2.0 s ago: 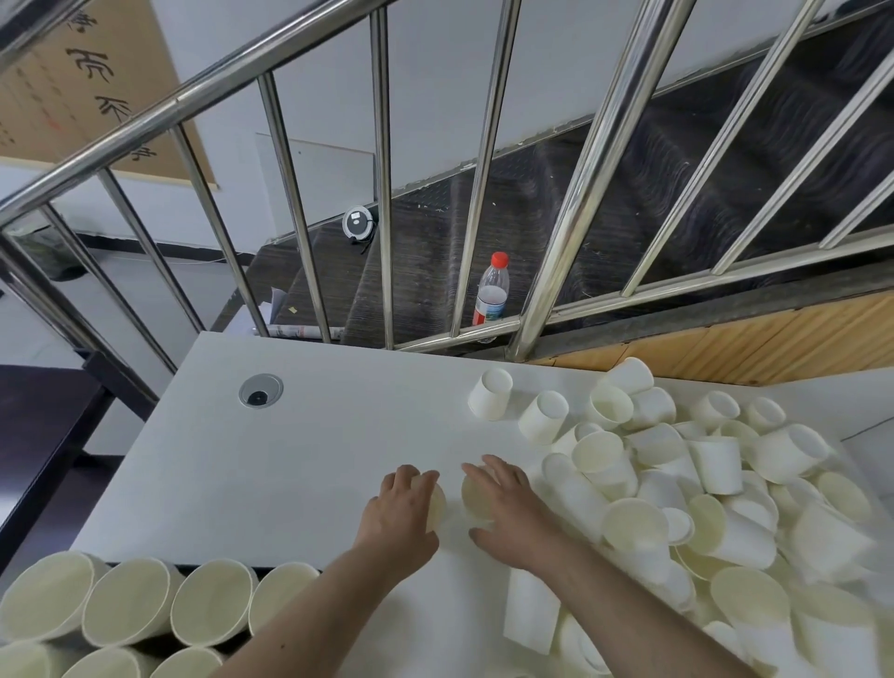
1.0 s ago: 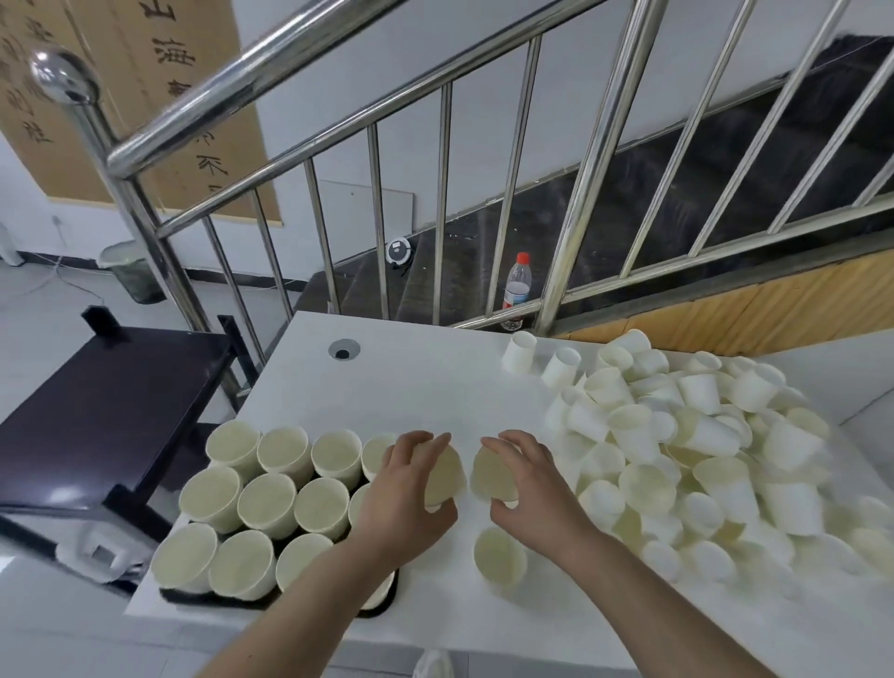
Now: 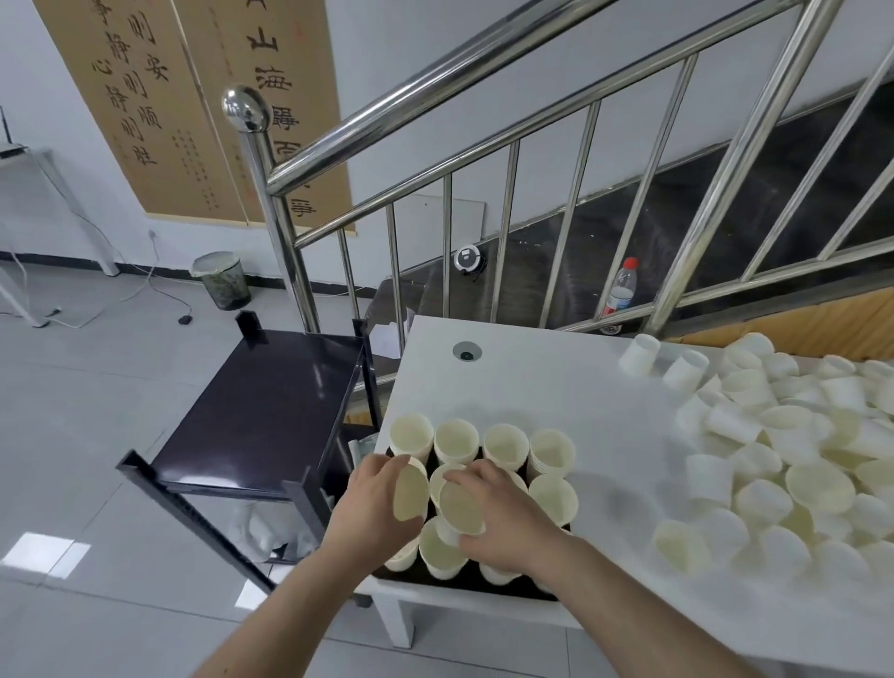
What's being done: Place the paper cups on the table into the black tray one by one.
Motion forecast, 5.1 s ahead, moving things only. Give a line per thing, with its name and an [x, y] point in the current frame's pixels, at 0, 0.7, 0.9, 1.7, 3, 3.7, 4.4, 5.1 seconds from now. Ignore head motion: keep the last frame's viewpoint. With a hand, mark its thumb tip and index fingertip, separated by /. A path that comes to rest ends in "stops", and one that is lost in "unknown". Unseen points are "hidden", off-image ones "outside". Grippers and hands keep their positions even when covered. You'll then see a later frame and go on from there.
white paper cup: [408, 492] [402, 527] [402, 533] hidden hidden hidden hidden hidden
white paper cup: [460, 507] [442, 532] [440, 541] stops
white paper cup: [640, 355] [640, 355] [640, 355] [640, 355] [640, 355] [640, 355] [631, 375] [649, 413]
left hand: [424, 508]/[407, 445] [414, 549]/[409, 479] [408, 549]/[411, 489] [447, 519]/[447, 471] [672, 403]/[663, 380] [636, 381]/[628, 362] [644, 383]/[623, 349] [665, 419]/[650, 374]
right hand: [460, 530]/[443, 469] [438, 552]/[424, 488] [439, 553]/[423, 496] [478, 532]/[458, 483] [704, 417]/[694, 389] [650, 362]/[634, 331] [647, 354]/[640, 346] [699, 429]/[695, 424]

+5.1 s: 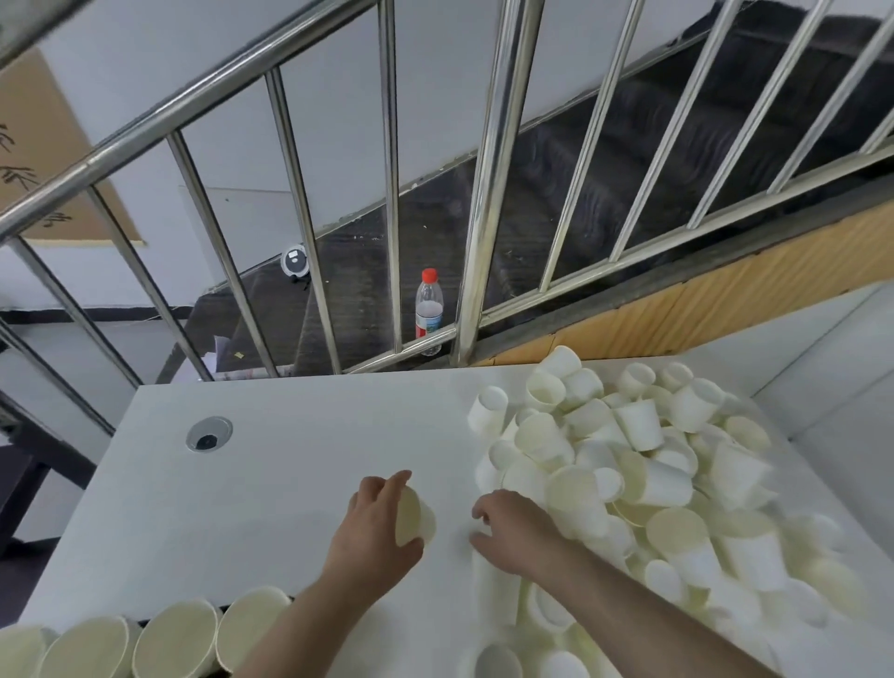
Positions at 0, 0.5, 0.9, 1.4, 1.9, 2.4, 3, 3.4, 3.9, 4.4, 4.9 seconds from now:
white paper cup: [411, 517] [412, 537] [408, 536] [409, 541] [402, 602] outside outside outside outside stops
white paper cup: [496, 590] [477, 556] [449, 531] [446, 536] [455, 569] outside outside outside outside outside outside
left hand: [420, 532]/[407, 462] [415, 552]/[412, 483] [403, 553]/[409, 487] [402, 558]/[409, 489] [414, 618]/[392, 527] outside outside outside outside outside outside
right hand: [472, 527]/[476, 508] [489, 543]/[483, 554] [469, 544]/[461, 533] [447, 555]/[432, 493] [460, 600]/[434, 527] outside outside outside outside outside outside

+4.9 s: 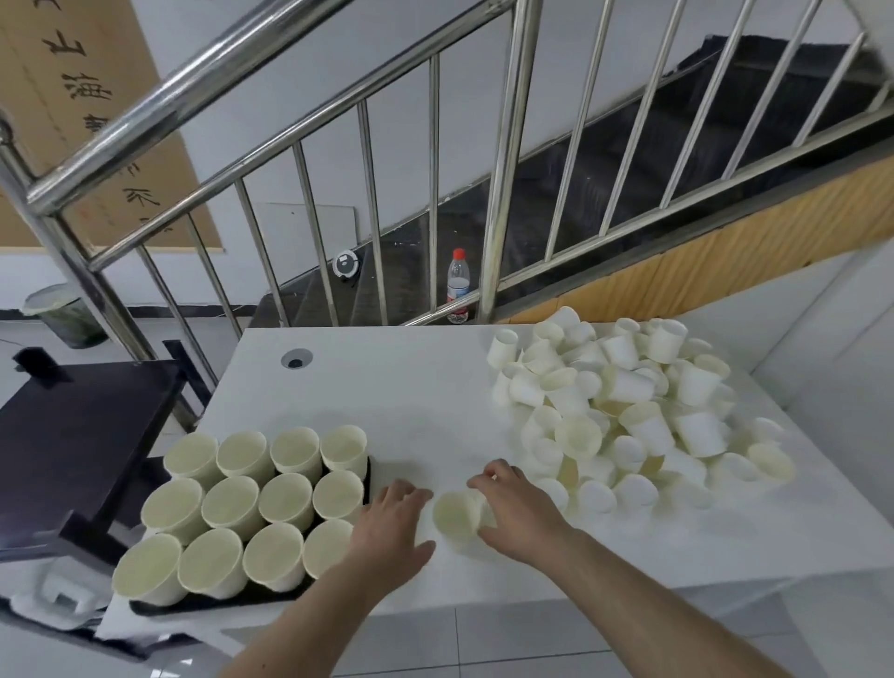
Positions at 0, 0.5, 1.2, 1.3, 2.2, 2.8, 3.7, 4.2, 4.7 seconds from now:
white paper cup: [455, 516] [455, 516] [454, 490] [454, 484] [484, 444] [451, 486] [455, 460] [424, 525] [258, 530]
white paper cup: [500, 496] [500, 496] [483, 495] [487, 479] [505, 442] [488, 471] [487, 460] [459, 502] [319, 508]
left hand: [435, 530]/[434, 480] [479, 530]/[473, 471] [457, 506]/[457, 454] [469, 499]/[458, 443] [494, 462]/[484, 410] [458, 508]/[454, 455] [460, 477]/[456, 427] [436, 539]/[418, 477] [285, 545]/[270, 479]
right hand: [484, 520]/[468, 475] [514, 502]/[497, 466] [488, 496]/[483, 475] [484, 482]/[483, 456] [492, 429]/[484, 422] [510, 461]/[496, 448] [490, 473]/[476, 429] [462, 521]/[442, 463] [326, 530]/[302, 468]

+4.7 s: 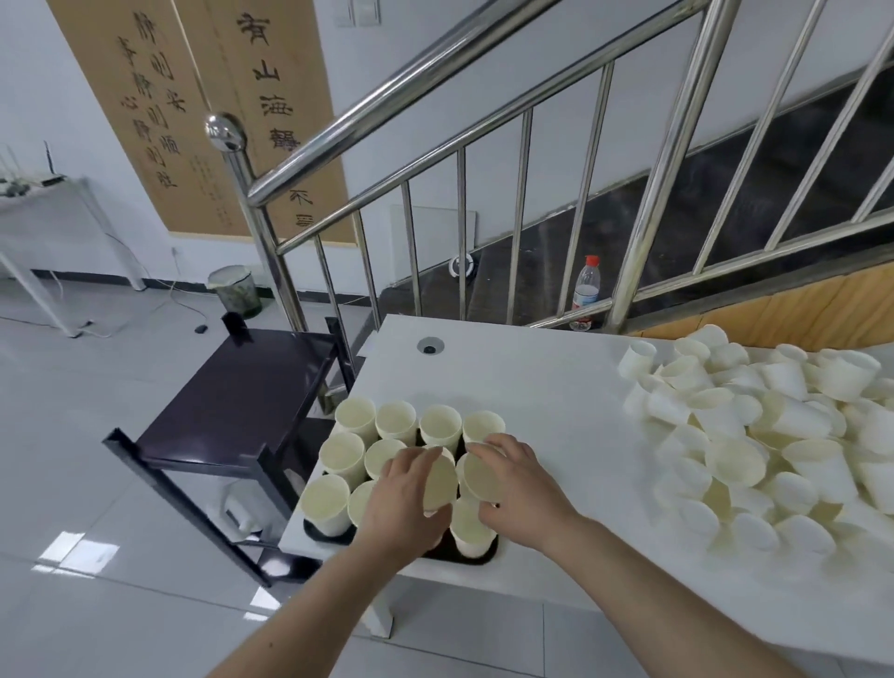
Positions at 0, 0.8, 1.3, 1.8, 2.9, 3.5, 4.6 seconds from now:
white paper cup: [437, 482] [344, 440] [350, 451] [354, 455] [341, 454] stops
white paper cup: [478, 477] [379, 444] [375, 453] [378, 458] [388, 459] stops
white paper cup: [717, 411] [717, 411] [717, 411] [717, 411] [717, 411] [717, 411] [698, 383]
left hand: [449, 502]/[438, 442] [342, 443]/[342, 400] [350, 454]/[350, 409] [350, 458]/[352, 419] [572, 501]/[567, 458] [689, 472]/[682, 436] [686, 416]/[662, 375]
right hand: [486, 497]/[466, 438] [376, 458]/[373, 413] [369, 463]/[372, 417] [376, 468]/[377, 429] [603, 507]/[601, 455] [731, 475]/[730, 434] [694, 388]/[698, 355]

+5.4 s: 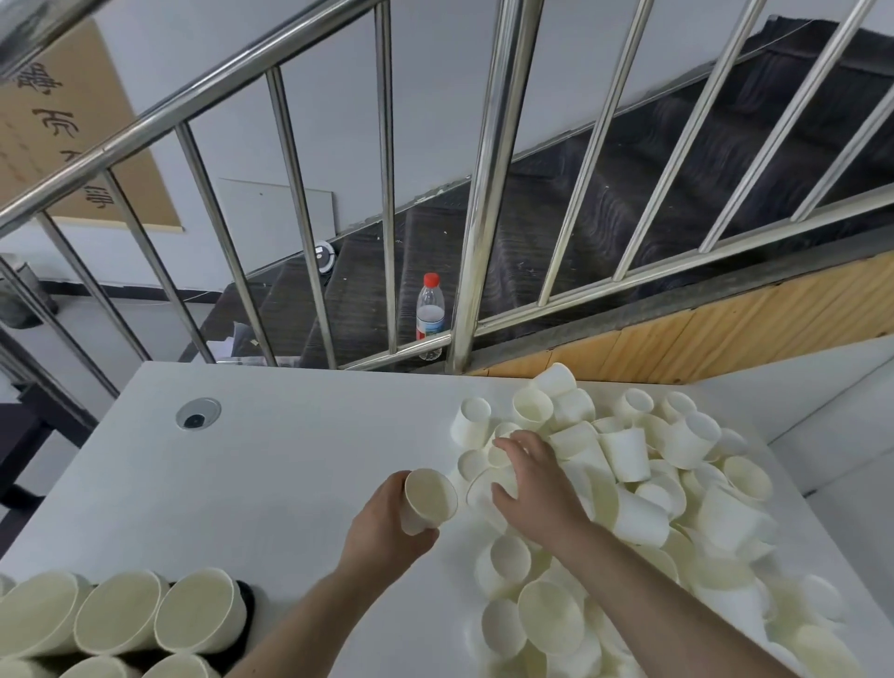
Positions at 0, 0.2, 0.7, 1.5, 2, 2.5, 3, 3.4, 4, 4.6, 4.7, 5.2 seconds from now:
white paper cup: [427, 500] [421, 496] [417, 495] [405, 548] outside outside outside outside outside outside outside outside
white paper cup: [507, 443] [505, 448] [502, 449] [467, 521] [424, 673] outside outside outside outside outside stops
left hand: [434, 527]/[421, 482] [427, 521]/[413, 477] [428, 522]/[401, 461] [413, 578]/[395, 506] outside/[319, 671] outside outside outside outside outside outside outside
right hand: [491, 478]/[494, 434] [495, 472]/[501, 425] [498, 466]/[502, 419] [463, 551]/[446, 479] outside/[393, 632] outside outside outside outside outside outside outside

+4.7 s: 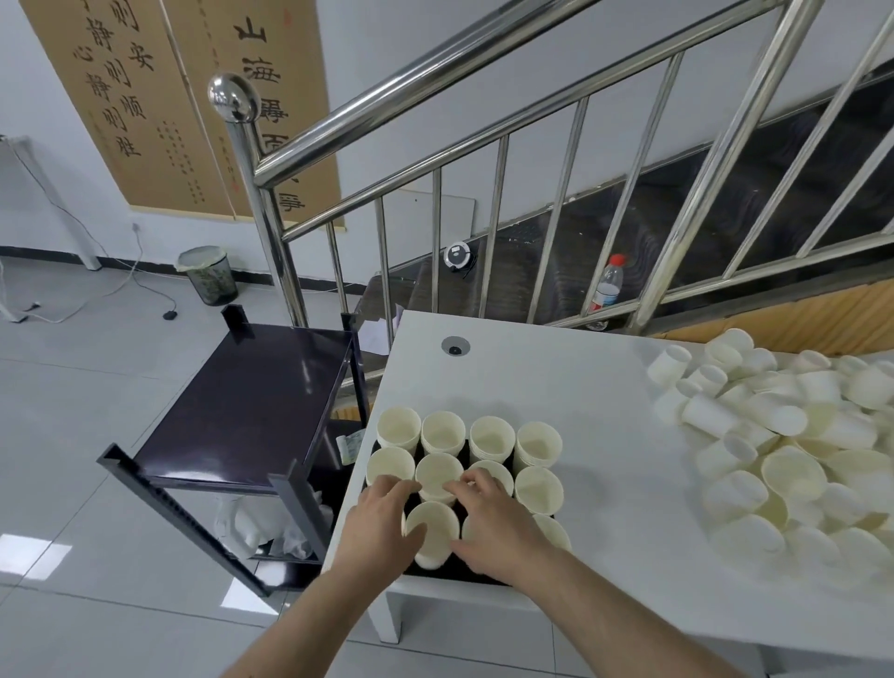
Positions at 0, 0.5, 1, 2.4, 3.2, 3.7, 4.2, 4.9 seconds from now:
white paper cup: [793, 474] [793, 474] [793, 474] [758, 426] [641, 435] stops
white paper cup: [710, 415] [710, 415] [710, 415] hidden [707, 411] [701, 418] [700, 411] [681, 411]
left hand: [426, 517]/[421, 475] [607, 541]/[600, 498] [761, 541]/[751, 501] [772, 444]/[746, 387] [644, 445]/[634, 407] [654, 446]/[638, 401] stops
right hand: [456, 535]/[444, 477] [651, 550]/[636, 493] [825, 548]/[815, 493] [769, 434]/[763, 385] [711, 421]/[712, 396] [699, 425]/[707, 391] [701, 420]/[712, 394] [687, 428]/[680, 387]

